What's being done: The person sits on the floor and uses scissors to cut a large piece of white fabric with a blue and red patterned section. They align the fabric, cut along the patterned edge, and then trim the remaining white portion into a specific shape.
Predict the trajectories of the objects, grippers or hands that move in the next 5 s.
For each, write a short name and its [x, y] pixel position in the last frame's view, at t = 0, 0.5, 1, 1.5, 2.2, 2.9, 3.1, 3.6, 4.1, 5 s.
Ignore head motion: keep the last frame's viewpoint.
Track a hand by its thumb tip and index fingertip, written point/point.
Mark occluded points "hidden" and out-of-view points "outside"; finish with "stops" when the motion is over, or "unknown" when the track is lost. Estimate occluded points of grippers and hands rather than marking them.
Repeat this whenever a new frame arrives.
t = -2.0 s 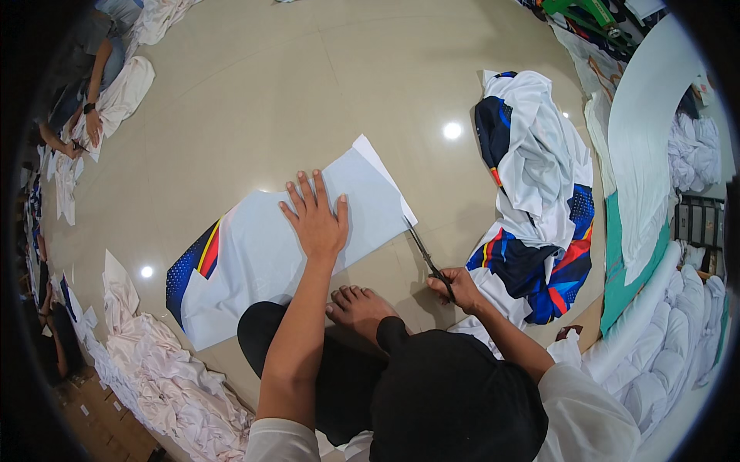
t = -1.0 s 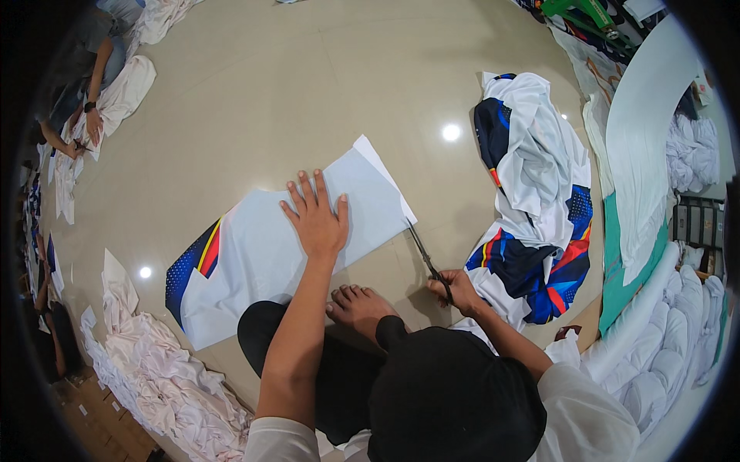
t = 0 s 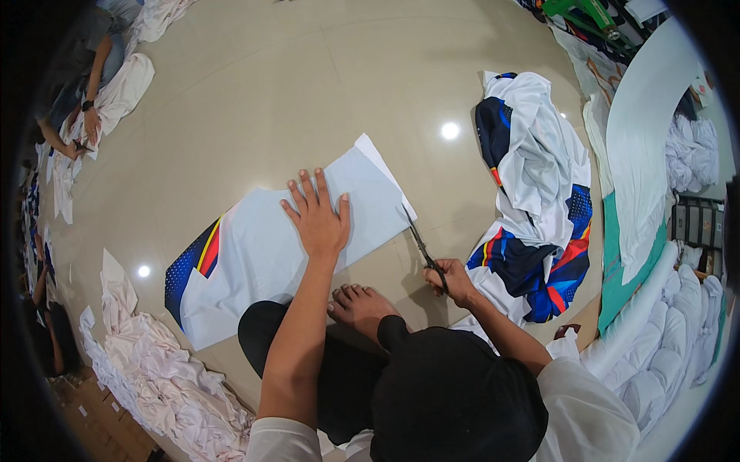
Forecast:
black scissors: [423, 249] [421, 250] [414, 253] [408, 247] [401, 248] [397, 245] [398, 245] [397, 243] [396, 243] [438, 232]
right hand: [423, 272]/[431, 280] [421, 274]/[428, 282] [413, 278]/[417, 288] [402, 268]/[406, 279] [392, 270]/[394, 282] [385, 263]/[385, 274] [385, 263]/[385, 273] [386, 261]/[386, 272] [383, 259]/[383, 270] [447, 255]/[457, 261]

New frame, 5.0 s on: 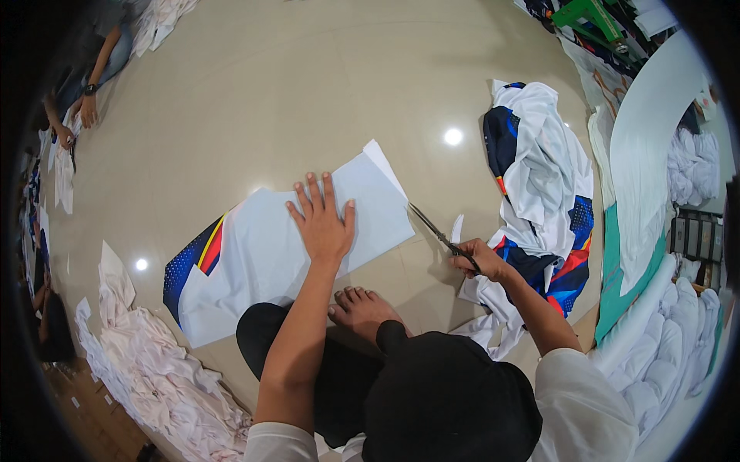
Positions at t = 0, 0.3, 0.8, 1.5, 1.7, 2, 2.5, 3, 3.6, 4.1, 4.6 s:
black scissors: [442, 238] [438, 231] [437, 231] [435, 230] [433, 228] [431, 226] [432, 228] [424, 219] [420, 213] [419, 214] [414, 206]
right hand: [449, 262]/[459, 267] [446, 253]/[456, 259] [444, 255]/[453, 262] [442, 255]/[452, 261] [440, 251]/[450, 258] [436, 249]/[447, 257] [436, 251]/[447, 259] [430, 243]/[439, 250] [424, 235]/[434, 242] [425, 239]/[434, 246] [416, 227]/[427, 236]

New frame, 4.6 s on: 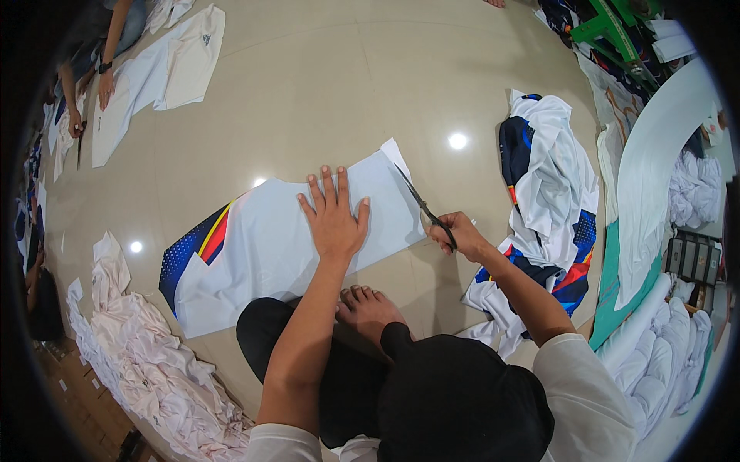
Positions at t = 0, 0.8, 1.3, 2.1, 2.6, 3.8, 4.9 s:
black scissors: [425, 208] [422, 199] [423, 198] [419, 191] [428, 200] [419, 191] [424, 191]
right hand: [426, 230]/[436, 239] [424, 221]/[434, 231] [425, 220]/[435, 229] [423, 212]/[433, 220] [432, 223]/[442, 230] [424, 215]/[432, 222] [428, 215]/[437, 223]

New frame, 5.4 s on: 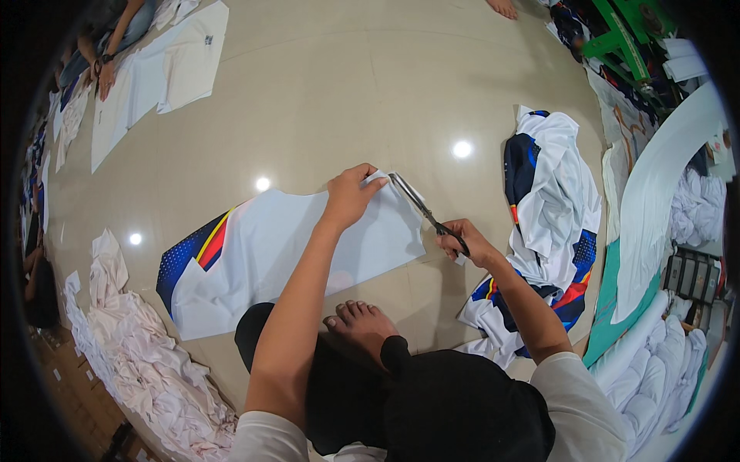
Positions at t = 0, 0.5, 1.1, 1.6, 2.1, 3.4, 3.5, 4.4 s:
black scissors: [431, 217] [421, 222] [418, 226] [414, 218] stops
left hand: [384, 178]/[376, 178] [381, 193]/[382, 193] [378, 192]/[378, 179] [377, 192]/[374, 176] [378, 190]/[375, 173] [372, 183]/[373, 189] stops
right hand: [436, 241]/[444, 246] [427, 248]/[433, 249] [423, 250]/[426, 251] [418, 244]/[427, 247] [414, 242]/[425, 245] [417, 244]/[426, 249] [419, 245]/[426, 249] [423, 251]/[427, 254]

